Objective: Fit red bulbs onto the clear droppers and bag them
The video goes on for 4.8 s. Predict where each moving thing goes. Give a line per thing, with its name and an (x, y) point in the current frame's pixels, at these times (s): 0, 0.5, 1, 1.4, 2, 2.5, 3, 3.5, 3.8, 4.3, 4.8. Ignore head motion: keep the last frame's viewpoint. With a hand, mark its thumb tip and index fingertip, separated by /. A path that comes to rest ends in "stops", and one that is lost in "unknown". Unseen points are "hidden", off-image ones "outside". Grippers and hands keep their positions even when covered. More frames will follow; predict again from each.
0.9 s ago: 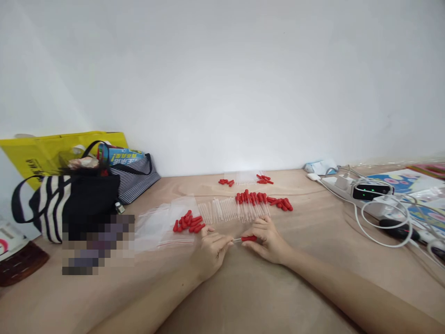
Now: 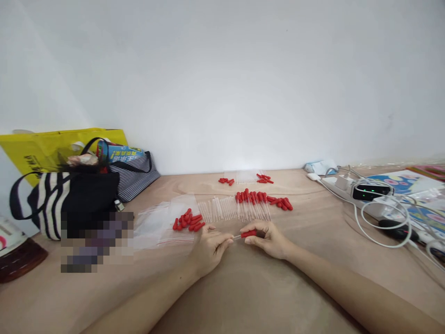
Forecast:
red rubber bulb: (249, 234) (262, 182) (265, 188) hidden hidden hidden hidden hidden hidden hidden hidden
clear dropper tube: (234, 238) (260, 198) (262, 203) hidden hidden hidden hidden hidden hidden hidden hidden
red rubber bulb: (285, 199) (285, 199) (285, 199) (285, 199) (290, 199) (290, 199) (290, 198) (253, 224) (251, 237) (249, 231) (249, 237)
clear dropper tube: hidden hidden hidden hidden hidden hidden hidden (217, 206) (231, 232) (234, 236) (235, 238)
left hand: (231, 240)/(235, 243) (233, 245)/(237, 243) (231, 244)/(235, 244) (216, 209)/(214, 208) (218, 199)/(214, 200) (222, 202)/(213, 199) (218, 204)/(211, 205) (220, 202)/(217, 206) (228, 232)/(228, 236) (230, 236)/(231, 239) (230, 237)/(234, 239)
right hand: (244, 240)/(242, 236) (256, 184)/(258, 185) (263, 188)/(264, 188) (289, 197)/(290, 199) (285, 200)/(287, 202) (286, 200)/(287, 202) (288, 197)/(286, 199) (252, 223)/(251, 219) (255, 240)/(252, 235) (249, 235)/(246, 236) (248, 240)/(244, 242)

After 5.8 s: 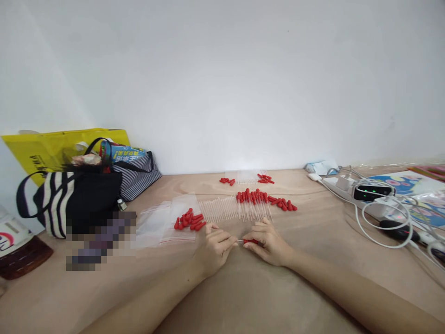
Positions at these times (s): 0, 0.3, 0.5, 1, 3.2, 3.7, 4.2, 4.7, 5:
red rubber bulb: (251, 241) (250, 242) (249, 237) (253, 215) hidden hidden hidden hidden hidden
clear dropper tube: (238, 241) (238, 241) (237, 238) (239, 226) hidden hidden hidden hidden hidden
red rubber bulb: hidden hidden hidden hidden (283, 200) (251, 226) (246, 233) (248, 231) (249, 234)
clear dropper tube: hidden hidden hidden hidden (218, 205) (226, 214) (233, 233) (235, 234) (236, 236)
left hand: (235, 242)/(239, 245) (236, 242)/(239, 245) (235, 238)/(237, 241) (236, 236)/(239, 233) (224, 194)/(218, 193) (225, 212)/(225, 219) (229, 235)/(235, 233) (230, 235)/(236, 234) (232, 237)/(238, 236)
right hand: (245, 246)/(243, 246) (243, 246)/(242, 245) (244, 244)/(240, 236) (247, 220)/(246, 217) (279, 198)/(280, 201) (257, 227)/(258, 225) (247, 235)/(243, 234) (248, 234)/(246, 236) (246, 238)/(240, 237)

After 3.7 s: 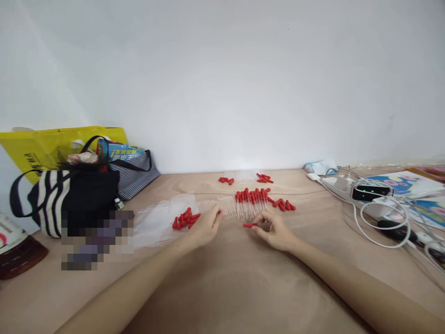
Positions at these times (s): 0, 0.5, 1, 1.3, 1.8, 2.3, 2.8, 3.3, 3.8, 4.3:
red rubber bulb: (250, 225) (244, 233) (246, 231) (248, 234) (250, 237) (247, 239) (246, 238) (246, 237) (264, 184) (255, 191)
clear dropper tube: (224, 213) (231, 233) (233, 234) (235, 236) (236, 238) (235, 239) (235, 240) (233, 239) (260, 202) hidden
left hand: (223, 212)/(223, 219) (228, 235)/(234, 233) (228, 235)/(234, 234) (230, 236)/(237, 235) (232, 239)/(236, 242) (232, 240)/(236, 245) (232, 240)/(236, 245) (232, 238)/(236, 241) (232, 237)/(234, 233) (230, 239)/(232, 242)
right hand: (255, 226)/(256, 225) (245, 235)/(241, 234) (246, 234)/(244, 236) (244, 237)/(238, 237) (244, 242)/(241, 242) (240, 244)/(240, 243) (238, 242)/(239, 243) (238, 242)/(237, 241) (256, 187)/(259, 189) (248, 189)/(253, 186)

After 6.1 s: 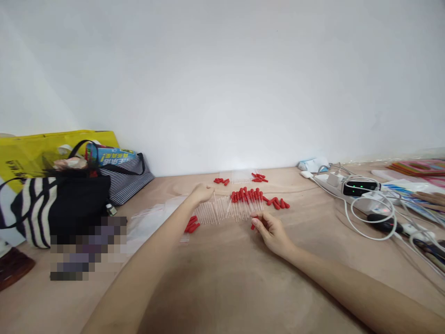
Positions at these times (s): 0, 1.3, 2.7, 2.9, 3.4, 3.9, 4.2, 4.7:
red rubber bulb: (254, 224) (244, 234) (243, 240) (243, 237) (248, 235) (250, 229) (259, 191) (257, 190)
clear dropper tube: (213, 204) (232, 235) (233, 242) (232, 239) (233, 236) (234, 234) (252, 208) (254, 206)
left hand: (216, 186)/(214, 187) (228, 238)/(232, 235) (232, 243)/(234, 245) (232, 240)/(236, 235) (229, 237)/(229, 240) (231, 237)/(232, 238) (232, 241)/(232, 232) (224, 223)/(222, 223)
right hand: (254, 221)/(250, 220) (244, 236)/(242, 239) (236, 244)/(237, 245) (238, 241)/(237, 240) (242, 238)/(241, 238) (243, 236)/(244, 233) (256, 194)/(252, 192) (252, 191)/(254, 183)

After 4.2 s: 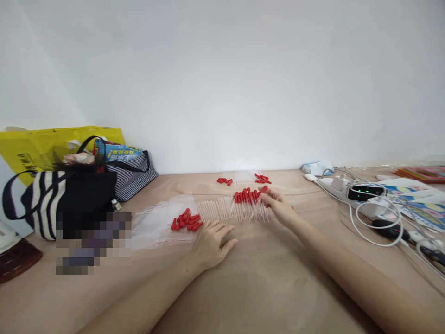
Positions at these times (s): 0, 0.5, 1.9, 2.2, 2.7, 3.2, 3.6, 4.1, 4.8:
red rubber bulb: hidden hidden (277, 203) (276, 202) (274, 202) (278, 196) (243, 235) (243, 231) (243, 237)
clear dropper tube: hidden hidden hidden hidden hidden (231, 204) (225, 228) (230, 235) (232, 237)
left hand: (236, 240)/(236, 231) (227, 222)/(226, 222) (231, 196)/(226, 195) (230, 195)/(226, 191) unknown
right hand: (260, 194)/(256, 192) (256, 191)/(258, 183) (273, 206)/(272, 209) (280, 198)/(278, 200) (273, 204)/(271, 204) (273, 197)/(272, 191) (247, 240)/(246, 240) (245, 233)/(243, 234) (242, 241)/(235, 238)

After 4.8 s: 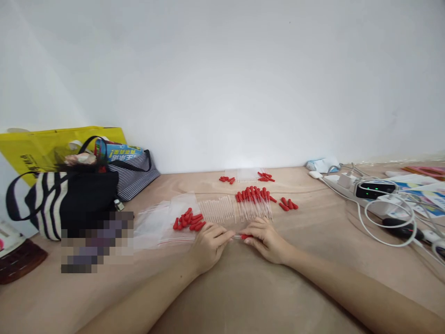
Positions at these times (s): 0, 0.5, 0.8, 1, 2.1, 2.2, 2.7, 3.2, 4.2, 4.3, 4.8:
red rubber bulb: (246, 237) (250, 239) (249, 236) (249, 234) (247, 240) (246, 238) (247, 235) (256, 196) hidden hidden hidden
clear dropper tube: (235, 237) (237, 239) (236, 236) (236, 234) (236, 241) (235, 239) (234, 236) (247, 216) hidden hidden hidden
left hand: (230, 238)/(236, 237) (233, 240)/(237, 240) (233, 237)/(237, 239) (233, 236)/(236, 237) (234, 240)/(237, 245) (235, 239)/(237, 243) (231, 236)/(232, 240) (237, 244)/(238, 230) (247, 239)/(250, 234) (257, 235)/(261, 227) (277, 225)/(275, 212)
right hand: (245, 241)/(238, 238) (246, 242)/(244, 242) (243, 239)/(243, 240) (243, 236)/(243, 238) (239, 241)/(240, 243) (239, 240)/(241, 242) (246, 237)/(242, 239) (253, 199)/(253, 192) (272, 201)/(273, 197) (269, 203)/(269, 197) (270, 202)/(268, 197)

